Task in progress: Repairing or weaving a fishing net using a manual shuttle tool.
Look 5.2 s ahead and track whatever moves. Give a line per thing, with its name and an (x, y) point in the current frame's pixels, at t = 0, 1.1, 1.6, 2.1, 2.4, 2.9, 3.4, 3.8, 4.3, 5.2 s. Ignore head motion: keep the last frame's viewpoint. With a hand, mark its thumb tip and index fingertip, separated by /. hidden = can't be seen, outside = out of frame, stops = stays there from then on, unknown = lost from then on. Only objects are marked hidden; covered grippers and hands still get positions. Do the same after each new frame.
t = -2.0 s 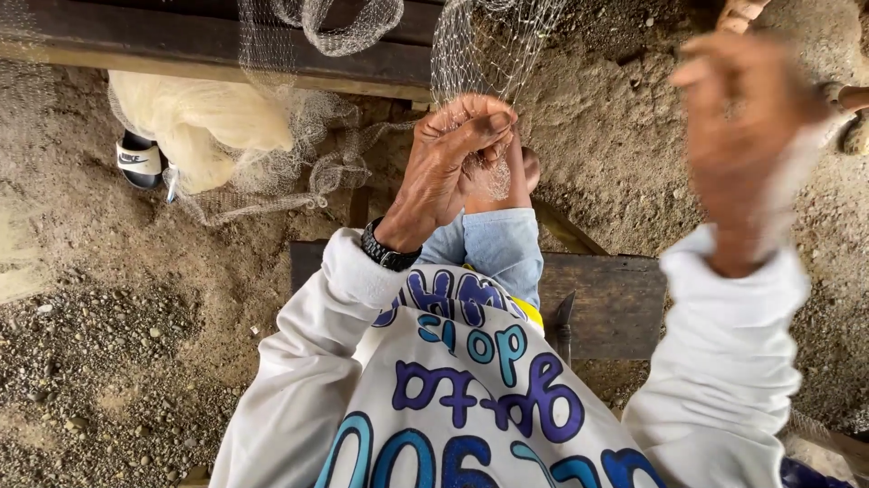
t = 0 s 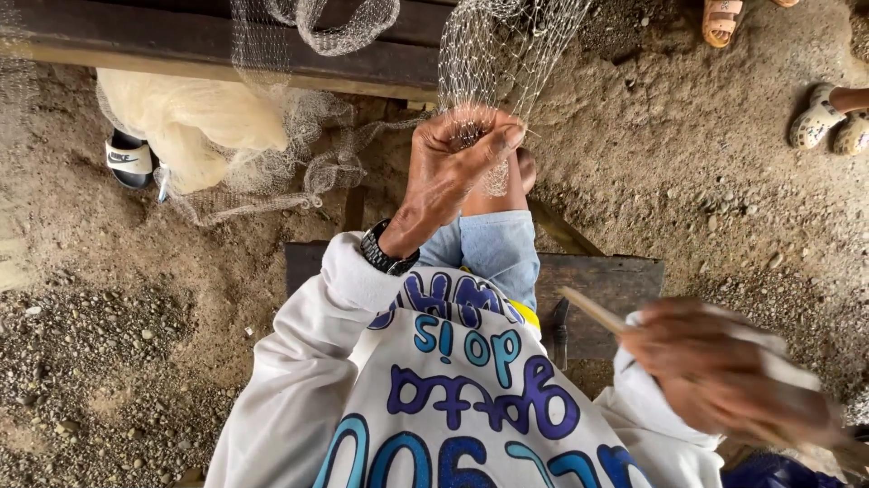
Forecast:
wooden netting shuttle: (665, 344) hidden (607, 117) (563, 125) (536, 150) (643, 91) (577, 157) (613, 133) (622, 127) (678, 397)
white mesh fishing net: (500, 68) (504, 64) (514, 65) (516, 67) (520, 66) (515, 65) (514, 70) (514, 71) (515, 74) (535, 81)
left hand: (514, 137)/(514, 136) (510, 157)/(517, 141) (525, 156)/(531, 155) (526, 153)/(529, 156) (519, 142)/(527, 143) (526, 141)/(531, 136) (521, 148)/(529, 143) (530, 147)/(534, 149) (501, 141)/(521, 144) (542, 164)/(545, 160)

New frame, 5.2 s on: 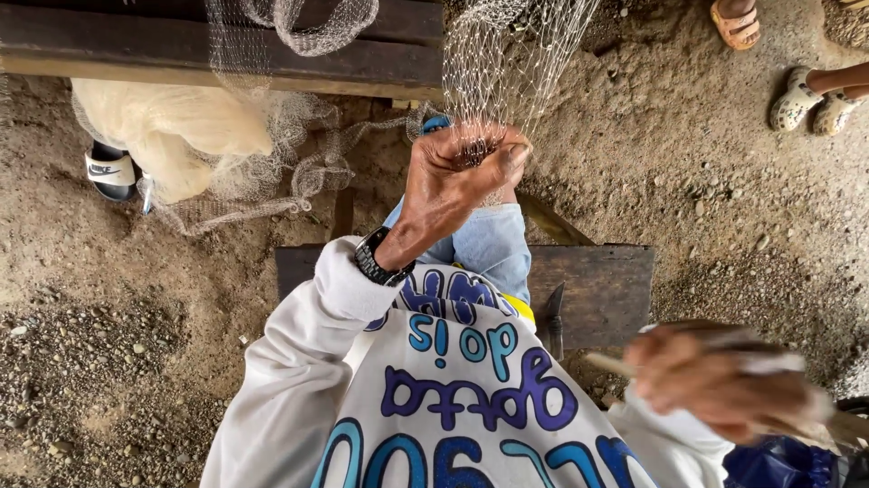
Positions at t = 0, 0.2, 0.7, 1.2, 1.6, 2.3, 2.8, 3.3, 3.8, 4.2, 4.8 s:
wooden netting shuttle: (665, 380) (564, 358) (646, 345) (643, 349) (650, 345) (699, 335) (656, 341) (625, 274) (598, 217) (557, 154) (528, 144)
white mesh fishing net: (505, 70) (520, 77) (514, 74) (519, 72) (516, 72) (505, 79) (507, 83) (521, 93) (501, 90) (501, 86) (508, 83)
left hand: (518, 154)/(521, 149) (530, 159)/(526, 170) (515, 156)/(540, 156) (524, 140)/(546, 152) (538, 145)/(517, 170) (523, 170)/(505, 179) (524, 167)/(522, 181) (523, 168)/(524, 178) (520, 173)/(519, 178) (511, 174)/(508, 170) (518, 164)/(519, 168)
right hand: (752, 440)/(705, 405) (554, 358)/(537, 344) (650, 353)/(643, 335) (669, 354)/(645, 338) (677, 352)/(654, 339) (761, 341)/(720, 336) (670, 339)/(670, 333) (510, 302)/(503, 289) (588, 211)/(591, 197) (548, 152)/(544, 146) (523, 201)/(537, 193)

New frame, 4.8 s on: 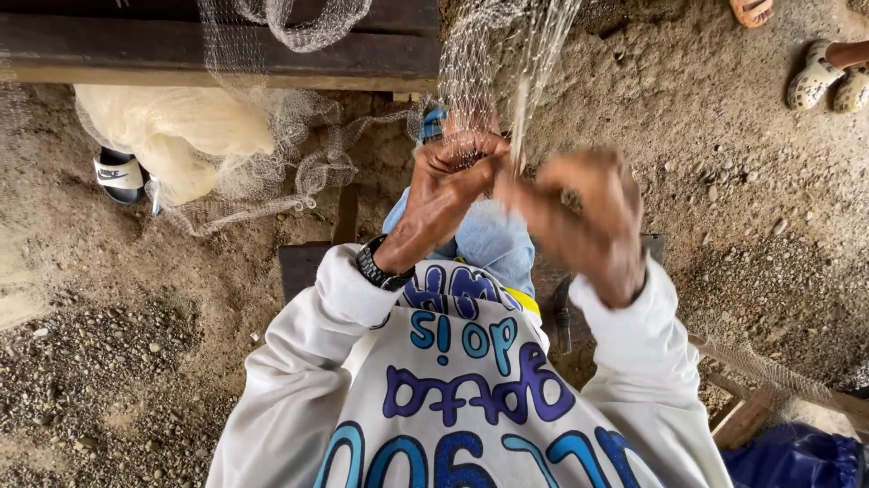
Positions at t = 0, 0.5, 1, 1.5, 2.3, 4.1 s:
wooden netting shuttle: (519, 138) (536, 248) (544, 225) (564, 177) (508, 223) (796, 243)
white mesh fishing net: (497, 75) (507, 74) (510, 74) (509, 73) (502, 79) (511, 86)
left hand: (511, 159)/(512, 163) (517, 173)/(528, 167) (524, 174)/(533, 164) (526, 166)/(527, 175) (523, 169)/(536, 154) (519, 188)/(527, 170)
right hand: (515, 197)/(529, 189) (555, 229)/(554, 192) (540, 187)/(543, 172) (572, 179)/(584, 164) (527, 214)/(526, 198) outside

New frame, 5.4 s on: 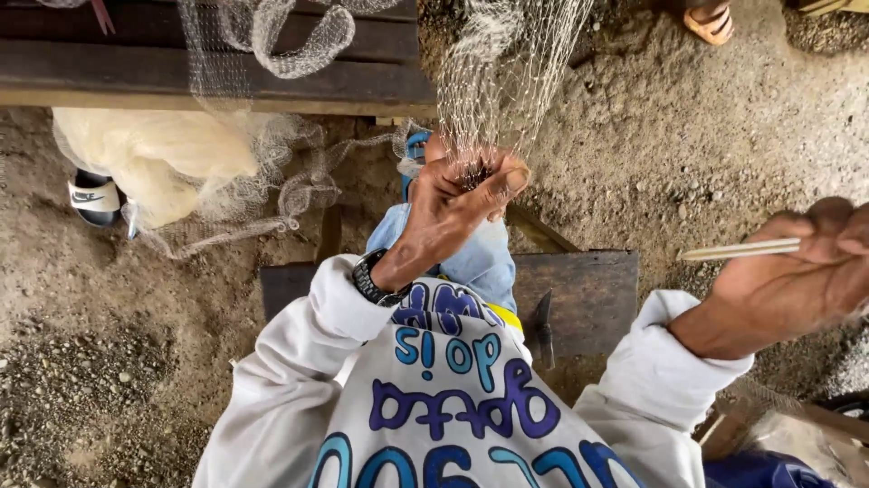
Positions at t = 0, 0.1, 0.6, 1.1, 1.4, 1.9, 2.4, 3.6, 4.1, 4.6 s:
wooden netting shuttle: (754, 249) (739, 259) (734, 372) (615, 254) (559, 199) (558, 196) (534, 194) (547, 202) (550, 193) (495, 268)
left hand: (518, 180)/(524, 184) (508, 173)/(517, 178) (493, 198)/(505, 175) (488, 197)/(512, 209) (498, 187)/(516, 184) (486, 180)/(516, 169) (514, 189)/(523, 173) (497, 179)/(513, 163) (497, 177)/(513, 162) (501, 182)/(515, 169)
right hand: outside/(860, 252) outside/(842, 257) (730, 361)/(724, 366) (565, 359)/(472, 333) (575, 202)/(556, 196) (554, 199)/(546, 191) (474, 244)/(491, 249) (545, 208)/(546, 196) (560, 203)/(559, 189) (466, 282)/(454, 274)

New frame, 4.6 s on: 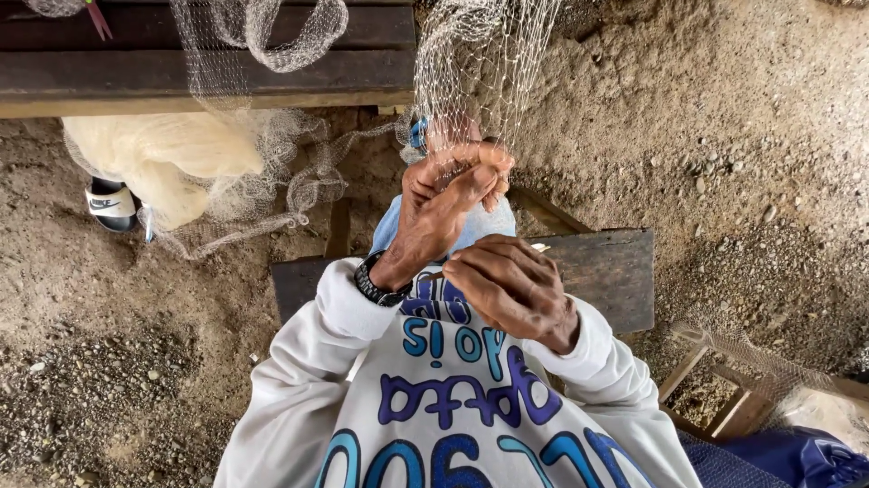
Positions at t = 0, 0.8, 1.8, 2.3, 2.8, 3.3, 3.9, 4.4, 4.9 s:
wooden netting shuttle: (486, 262) (544, 192) (543, 188) (543, 185) (544, 182) (562, 185) (546, 192) (540, 187) (540, 186)
right hand: (457, 277)/(444, 269) (538, 203)/(532, 189) (536, 194)/(529, 181) (535, 194)/(533, 178) (538, 196)/(538, 181) (564, 194)/(555, 181) (547, 200)/(540, 183) (537, 195)/(532, 177) (536, 200)/(534, 180)

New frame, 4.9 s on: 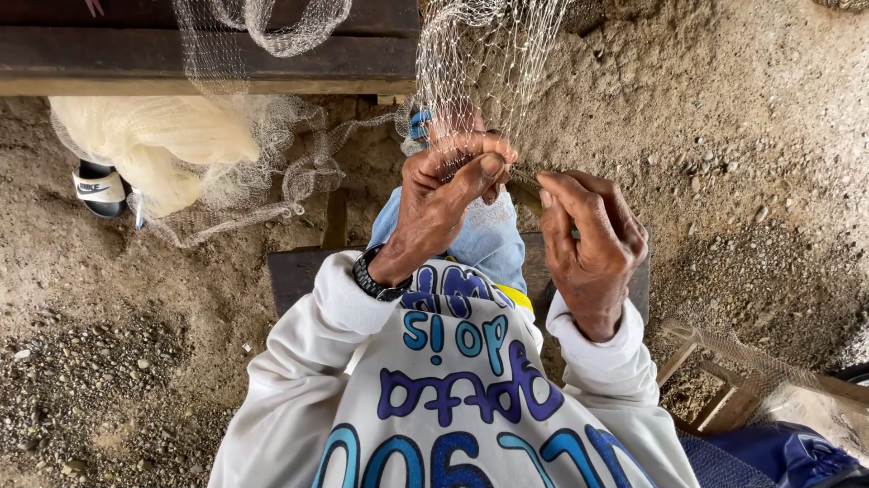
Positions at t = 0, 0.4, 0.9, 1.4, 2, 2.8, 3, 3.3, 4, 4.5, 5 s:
wooden netting shuttle: (551, 184) (557, 183) (558, 178) (560, 174) (552, 178) (547, 175) (547, 174) (536, 194) (592, 264) (659, 275) (725, 265)
left hand: (497, 164)/(509, 150) (496, 164)/(508, 152) (496, 165)/(508, 151) (499, 167)/(512, 151) (497, 166)/(510, 146) (501, 166)/(512, 155) (505, 167)/(516, 155) (511, 171)/(521, 155) (476, 158)/(502, 144) (486, 163)/(499, 141) (490, 161)/(498, 142)
right hand: (547, 198)/(546, 178) (559, 194)/(553, 180) (556, 191)/(553, 174) (563, 183)/(553, 172) (549, 190)/(541, 180) (542, 181)/(540, 167) (541, 177)/(539, 160) (518, 182)/(517, 160) (643, 301)/(609, 295) (718, 285)/(707, 272) (759, 281)/(798, 254)

